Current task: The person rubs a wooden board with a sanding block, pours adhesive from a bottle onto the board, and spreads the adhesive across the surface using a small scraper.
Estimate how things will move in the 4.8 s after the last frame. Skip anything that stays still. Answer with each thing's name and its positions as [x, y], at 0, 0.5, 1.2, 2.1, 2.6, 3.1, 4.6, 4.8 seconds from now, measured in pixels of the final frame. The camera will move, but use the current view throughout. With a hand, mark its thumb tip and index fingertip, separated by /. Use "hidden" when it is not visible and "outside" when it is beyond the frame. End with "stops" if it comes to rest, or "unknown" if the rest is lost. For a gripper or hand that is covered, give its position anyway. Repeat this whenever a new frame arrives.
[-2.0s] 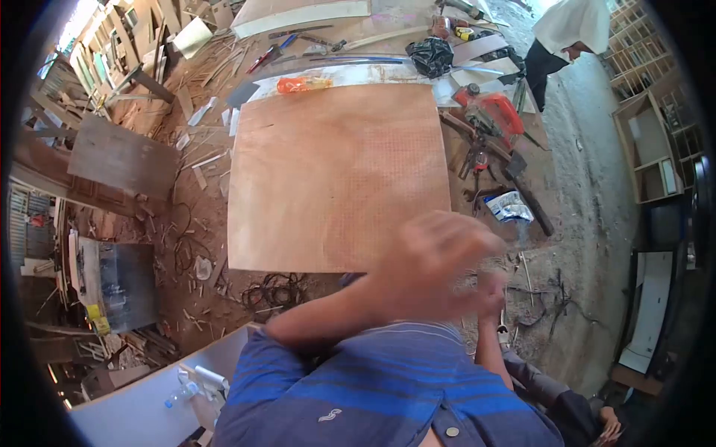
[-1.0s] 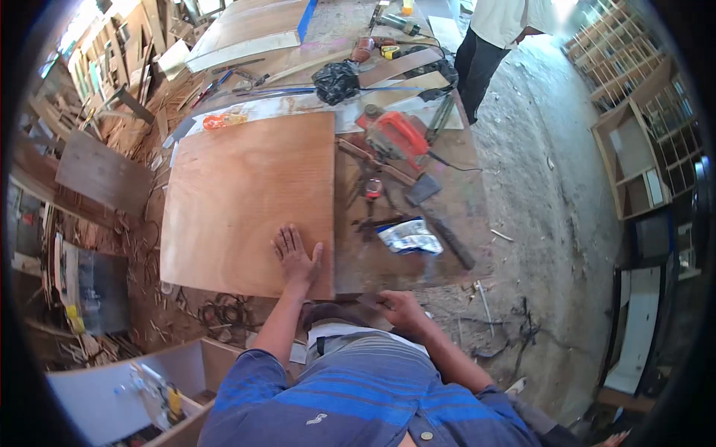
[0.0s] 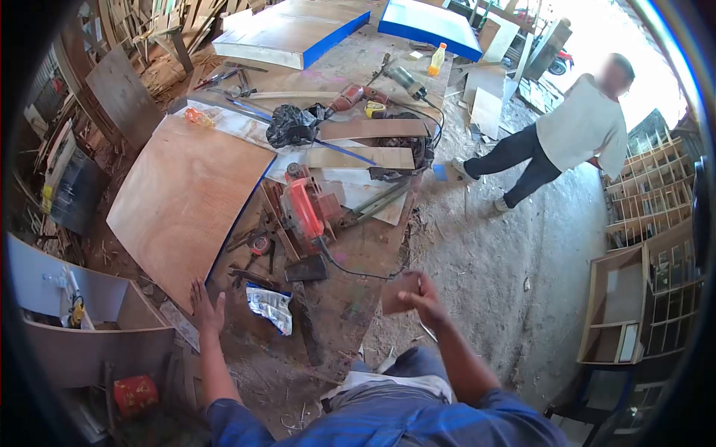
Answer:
small square brown scraper: [399, 294] [447, 98] hidden [357, 330] [235, 327] [169, 315] [147, 179] [110, 218]
clear bottle of yellow adhesive with orange cap: [437, 60] [437, 60] [435, 67] [352, 388] outside [166, 434] [87, 222] [95, 208]
left hand: [221, 296]/[198, 281] [309, 385]/[301, 390] [428, 220]/[415, 226] [375, 387]/[349, 385] outside [172, 433]/[163, 431] [89, 223]/[88, 218] [96, 210]/[95, 205]
right hand: [402, 295]/[406, 271] [443, 100]/[451, 92] [432, 68]/[438, 64] [366, 319]/[346, 305] [250, 323]/[245, 318] [172, 311]/[173, 307] [143, 193]/[141, 186] [114, 215]/[113, 213]

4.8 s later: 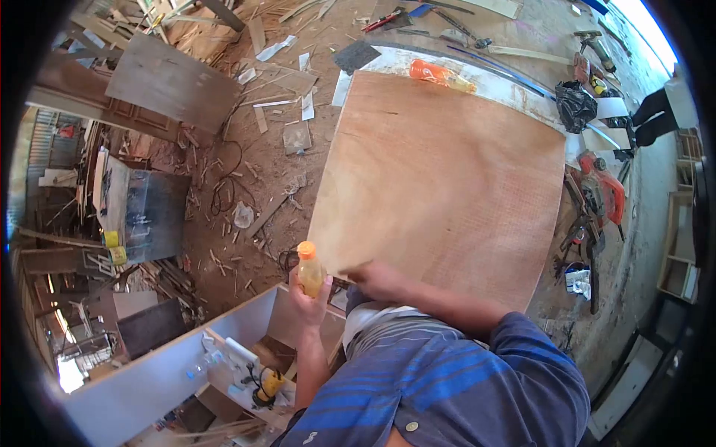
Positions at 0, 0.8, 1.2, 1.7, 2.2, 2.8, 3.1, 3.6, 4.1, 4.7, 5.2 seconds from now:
small square brown scraper: [355, 272] [313, 223] [470, 167] [483, 170] [485, 170] [483, 171] [484, 170] [483, 170] [485, 173] [480, 174] [475, 175]
clear bottle of yellow adhesive with orange cap: [310, 272] [239, 198] [296, 154] [323, 120] [357, 40] [374, 42] [394, 42] [455, 51] [567, 93] [583, 97] [449, 58]
left hand: [328, 279]/[309, 268] [244, 205]/[244, 191] [294, 183]/[289, 165] [302, 106]/[296, 97] [340, 33]/[334, 21] [340, 11]/[369, 21] [369, 8]/[393, 22] [437, 13]/[455, 30] [561, 51]/[571, 73] [582, 63]/[584, 78] [434, 25]/[449, 41]
right hand: [364, 265]/[352, 259] [320, 228]/[316, 219] [475, 167]/[478, 165] [487, 171]/[493, 170] [486, 171]/[496, 168] [483, 171]/[492, 171] [484, 170]/[493, 170] [484, 171]/[492, 172] [484, 178]/[489, 179] stops

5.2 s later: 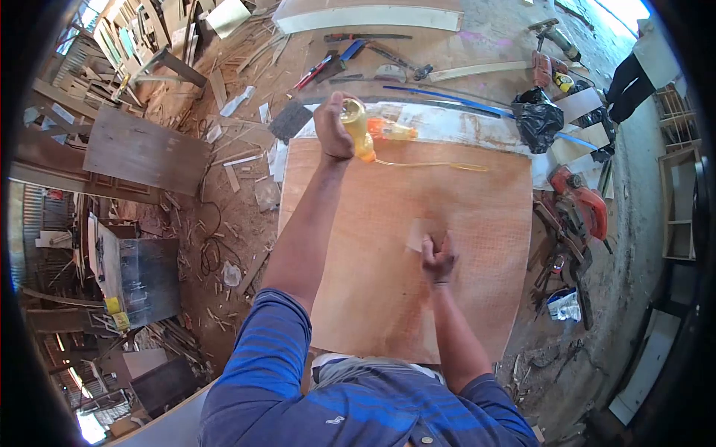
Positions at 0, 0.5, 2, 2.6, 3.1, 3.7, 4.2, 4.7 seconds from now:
small square brown scraper: [424, 236] [425, 232] [290, 187] [277, 167] [266, 152] [278, 149] [277, 150] [264, 224]
clear bottle of yellow adhesive with orange cap: [358, 129] [276, 135] [220, 247] [257, 279] [263, 275] [262, 274] [262, 274] [256, 275]
left hand: [332, 95]/[358, 104] [249, 111]/[276, 112] [222, 270]/[235, 254] [266, 272]/[250, 264] [268, 273]/[252, 262] [268, 271]/[252, 261] [269, 269]/[253, 261] [266, 272]/[257, 268]
right hand: [429, 237]/[435, 234] [428, 234]/[439, 226] [295, 186]/[295, 184] [285, 163]/[289, 159] [272, 156]/[267, 150] [284, 161]/[278, 154] [284, 154]/[276, 147] [275, 228]/[268, 222]

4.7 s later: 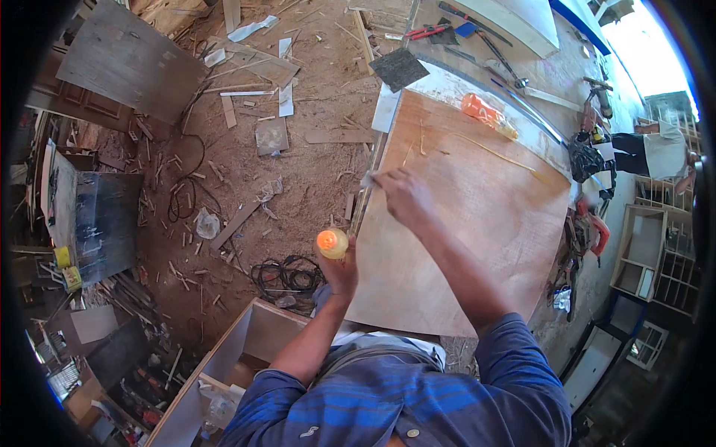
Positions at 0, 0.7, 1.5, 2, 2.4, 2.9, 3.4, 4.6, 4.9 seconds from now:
small square brown scraper: [373, 180] [377, 179] [381, 177] [394, 164] [366, 181] [389, 143] [399, 107] [400, 122] [372, 198]
clear bottle of yellow adhesive with orange cap: [332, 242] [308, 264] [313, 270] [302, 275] [299, 278] [307, 272] [320, 262] [327, 256] [318, 261]
left hand: [352, 240]/[332, 232] [328, 261]/[310, 251] [332, 269]/[317, 259] [321, 276]/[307, 268] [317, 278]/[302, 274] [322, 270]/[306, 262] [334, 261]/[317, 249] [336, 263]/[324, 249] [329, 264]/[315, 255]
right hand: [390, 188]/[378, 178] [431, 137]/[430, 130] [399, 188]/[388, 180] [404, 177]/[392, 162] [385, 181]/[368, 169] [402, 152]/[390, 142] [411, 115]/[400, 98] [411, 133]/[396, 121] [389, 208]/[375, 195]

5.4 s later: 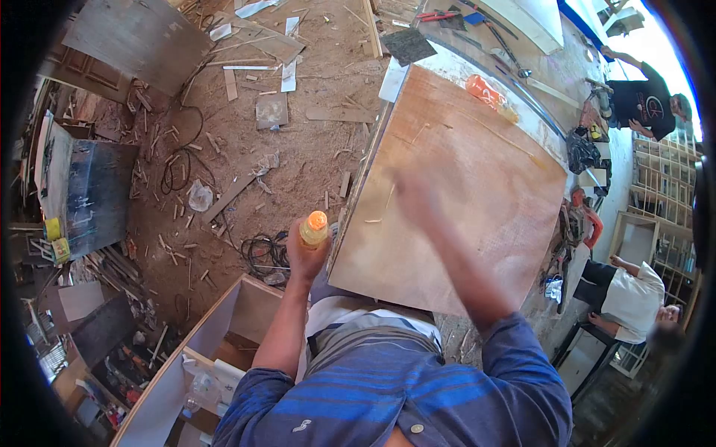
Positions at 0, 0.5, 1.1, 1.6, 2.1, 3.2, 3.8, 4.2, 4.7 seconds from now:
small square brown scraper: [395, 179] [376, 209] [354, 244] [359, 232] [375, 202] [349, 254] [433, 224] [471, 273] [471, 273]
clear bottle of yellow adhesive with orange cap: [314, 229] [311, 240] [304, 270] [317, 314] [311, 322] [301, 327] [410, 291] [445, 345] [445, 345]
left hand: [329, 234]/[316, 225] [326, 244]/[311, 233] [323, 267]/[307, 259] [332, 303]/[315, 295] [325, 307]/[308, 301] [317, 309]/[295, 303] [418, 296]/[407, 271] [398, 415]/[370, 410] unknown
right hand: [405, 187]/[396, 179] [441, 131]/[437, 126] [368, 249]/[358, 233] [371, 234]/[360, 215] [384, 209]/[375, 201] [364, 244]/[348, 234] [431, 225]/[434, 204] [621, 250]/[620, 237] unknown

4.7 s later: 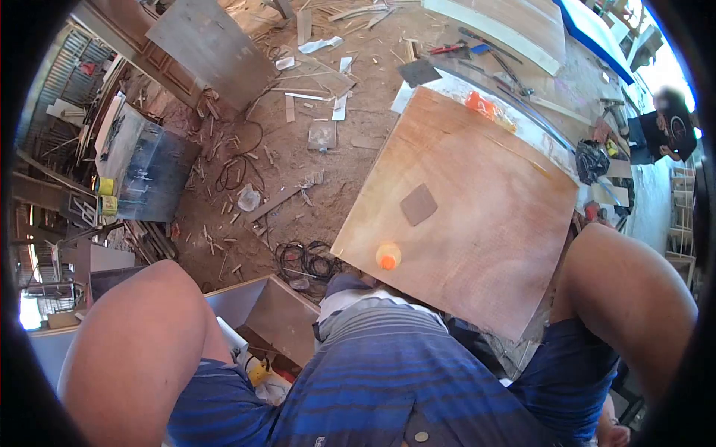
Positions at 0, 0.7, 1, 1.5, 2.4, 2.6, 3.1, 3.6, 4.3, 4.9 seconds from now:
clear bottle of yellow adhesive with orange cap: [388, 256] [388, 256] [388, 256] [388, 256] [388, 256] [388, 256] [388, 256] [388, 256] [388, 256] [342, 229]

